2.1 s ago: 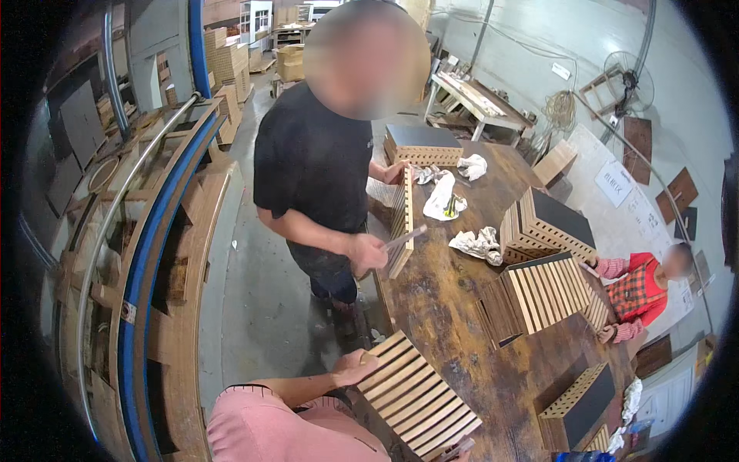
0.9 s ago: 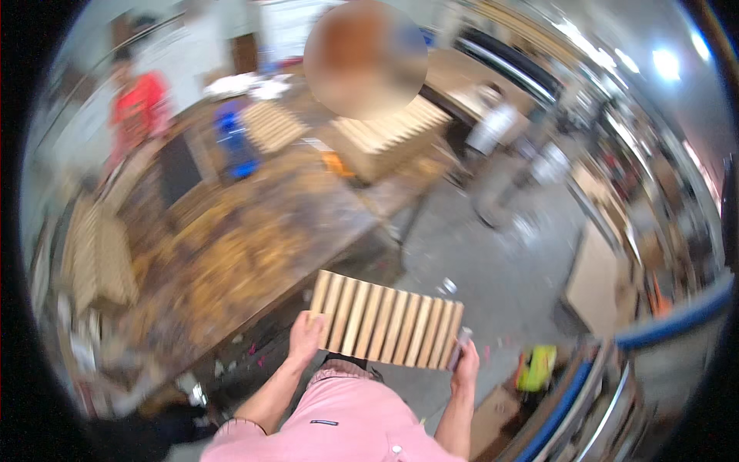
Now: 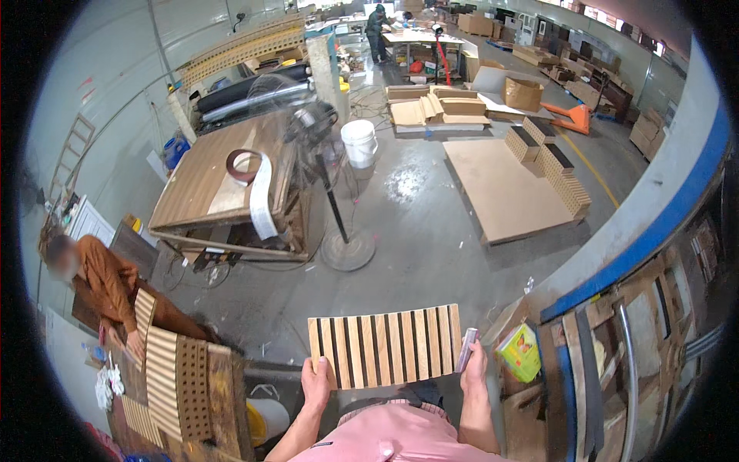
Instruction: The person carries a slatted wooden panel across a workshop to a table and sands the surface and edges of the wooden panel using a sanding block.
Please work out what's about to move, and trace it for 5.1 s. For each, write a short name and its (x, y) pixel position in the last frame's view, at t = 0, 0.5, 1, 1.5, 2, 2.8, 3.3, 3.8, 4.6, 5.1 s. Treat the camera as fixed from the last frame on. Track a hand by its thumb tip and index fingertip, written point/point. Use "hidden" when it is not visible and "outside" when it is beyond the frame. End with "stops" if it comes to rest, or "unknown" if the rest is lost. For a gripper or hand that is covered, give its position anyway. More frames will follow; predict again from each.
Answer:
slatted wooden panel: (386, 348) (414, 215) (452, 150) (427, 98) (422, 83) (389, 61) (373, 54) (358, 54) (359, 43) (364, 36)
sanding block: (466, 349) (478, 206) (500, 171) (466, 102) (453, 84) (411, 59) (394, 50) (378, 50) (376, 40) (379, 34)
left hand: (323, 358)/(323, 360) (362, 235)/(364, 239) (406, 133)/(411, 145) (390, 97)/(394, 103) (398, 79)/(396, 88) (373, 61)/(372, 66) (356, 54)/(356, 60) (344, 55)/(343, 58) (345, 45)/(345, 49) (351, 37)/(351, 41)
right hand: (473, 343)/(464, 338) (482, 203)/(476, 197) (504, 165)/(500, 166) (469, 98)/(464, 98) (455, 81)/(451, 83) (413, 56)/(410, 57) (395, 49)/(392, 50) (379, 49)/(377, 50) (376, 39)/(376, 40) (380, 33)/(379, 34)

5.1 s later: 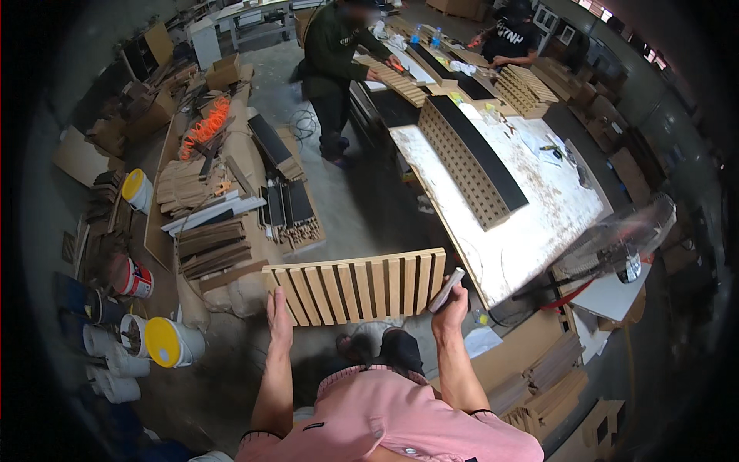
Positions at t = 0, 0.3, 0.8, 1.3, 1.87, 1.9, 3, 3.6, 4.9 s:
slatted wooden panel: (356, 290) (364, 227) (376, 153) (379, 113) (387, 106) (386, 107) (381, 102) (381, 110) (391, 110)
sanding block: (447, 290) (442, 243) (432, 178) (412, 150) (414, 123) (414, 123) (410, 113) (414, 97) (357, 86)
left hand: (274, 290)/(281, 283) (292, 222)/(295, 221) (319, 143)/(320, 152) (349, 95)/(344, 104) (360, 96)/(356, 105) (360, 97)/(356, 107) (356, 95)/(350, 104) (357, 95)/(351, 103) (361, 100)/(354, 103)
right hand: (456, 285)/(445, 278) (453, 237)/(443, 229) (436, 176)/(431, 170) (415, 149)/(412, 144) (416, 121)/(417, 118) (416, 120)/(417, 117) (412, 111)/(414, 112) (410, 100)/(417, 100) (360, 90)/(365, 87)

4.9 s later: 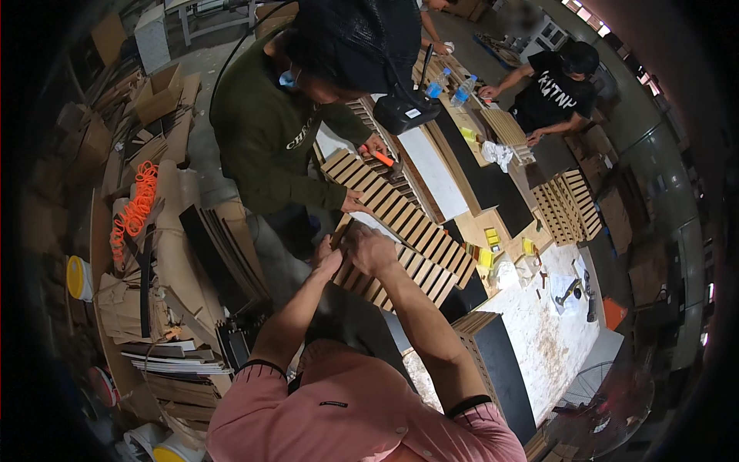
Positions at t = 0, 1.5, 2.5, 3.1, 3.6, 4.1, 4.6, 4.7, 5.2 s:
slatted wooden panel: (398, 274) (383, 276) (394, 273) (396, 271) (396, 271) hidden hidden hidden hidden
sanding block: (343, 234) (428, 316) (411, 338) (407, 387) (422, 422) outside outside outside outside
left hand: (347, 243)/(335, 237) (347, 237)/(338, 233) (333, 251)/(327, 244) (384, 369)/(384, 363) (423, 426)/(425, 421) outside/(431, 461) outside (421, 458)/(419, 450) outside
right hand: (350, 251)/(357, 234) (431, 315)/(426, 315) (414, 339)/(408, 337) (407, 388)/(406, 382) (417, 430)/(414, 422) outside/(429, 458) outside outside outside

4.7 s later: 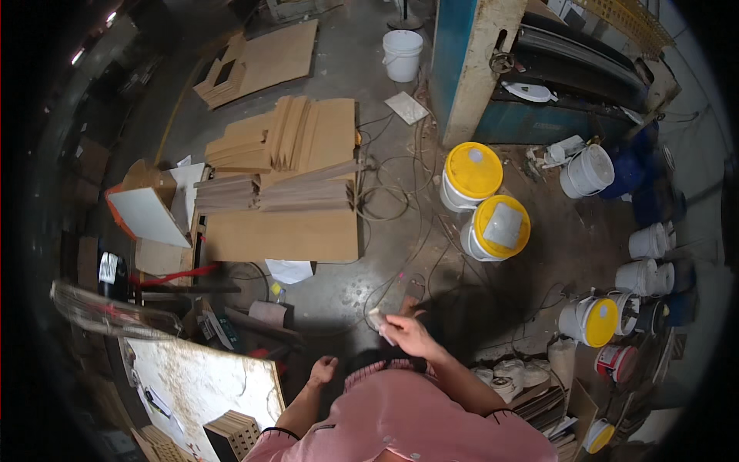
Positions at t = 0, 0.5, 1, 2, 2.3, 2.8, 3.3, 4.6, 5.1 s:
sanding block: (381, 326) (416, 146) (408, 70) outside outside outside outside outside outside
left hand: (337, 359)/(336, 361) (367, 265)/(366, 273) (360, 88)/(360, 93) (329, 59)/(331, 63) (326, 34)/(328, 37) (327, 18)/(328, 20) (338, 5)/(336, 8) outside outside
right hand: (384, 329)/(383, 324) (418, 147)/(412, 144) (407, 69)/(406, 71) outside (399, 21)/(403, 26) outside/(387, 3) outside outside outside

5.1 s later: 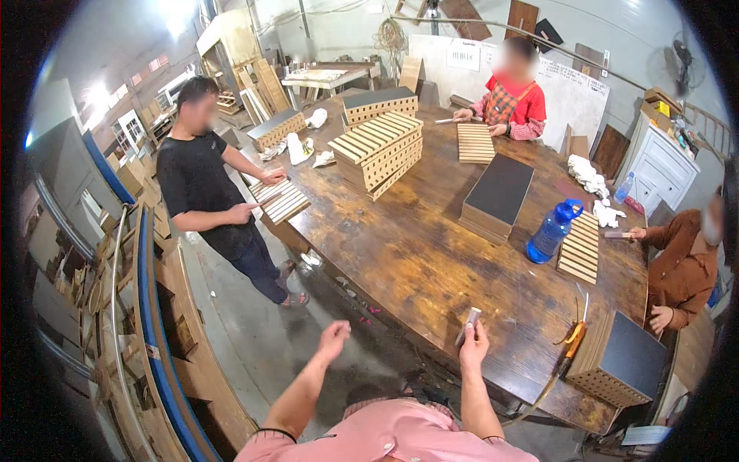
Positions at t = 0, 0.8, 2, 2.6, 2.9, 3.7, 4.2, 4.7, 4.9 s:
slatted wooden panel: (376, 135) (372, 138) (440, 279) (454, 264) (456, 256) (457, 255) (456, 272) stops
sanding block: (469, 326) (464, 328) (480, 346) (507, 321) (501, 326) (507, 319) (515, 306) (523, 305) (519, 300)
left hand: (346, 327)/(348, 325) (359, 167)/(359, 168) (393, 257)/(394, 247) (401, 243)/(402, 237) (394, 239)/(394, 236) (409, 240)/(411, 228) (429, 236)/(426, 244) stops
right hand: (469, 326)/(473, 319) (468, 323)/(475, 322) (485, 345)/(492, 346) (508, 319)/(511, 317) (502, 327)/(508, 321) (508, 318)/(513, 314) (515, 302)/(516, 308) (518, 302)/(522, 309) (519, 289)/(522, 308)

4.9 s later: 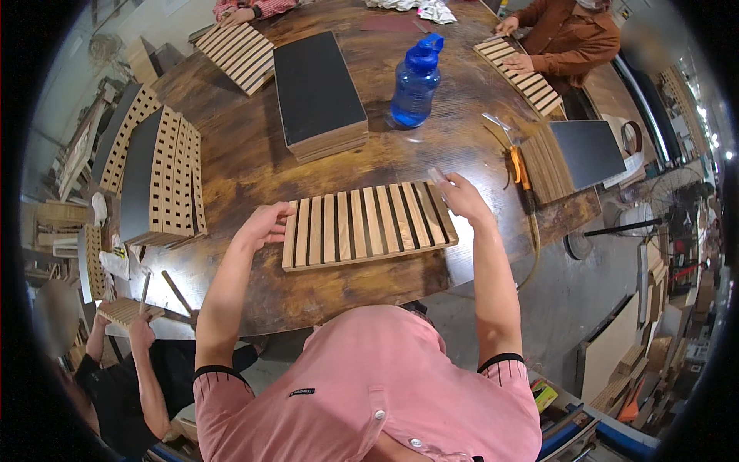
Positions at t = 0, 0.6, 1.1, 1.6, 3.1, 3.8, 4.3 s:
slatted wooden panel: (367, 225) (369, 226) (368, 227) (363, 246) (359, 250) (360, 251) (366, 242)
sanding block: (440, 180) (447, 184) (444, 192) (441, 245) (423, 198) (437, 252) (458, 261)
left hand: (288, 203)/(294, 213) (298, 205)/(304, 214) (301, 214)/(302, 217) (372, 228)/(362, 203) (412, 215)/(405, 194) (409, 215)/(402, 197) (401, 210)/(393, 191)
right hand: (435, 175)/(446, 180) (442, 183)/(444, 186) (444, 189)/(444, 188) (443, 246)/(446, 238) (424, 201)/(430, 190) (437, 254)/(442, 240) (458, 264)/(463, 252)

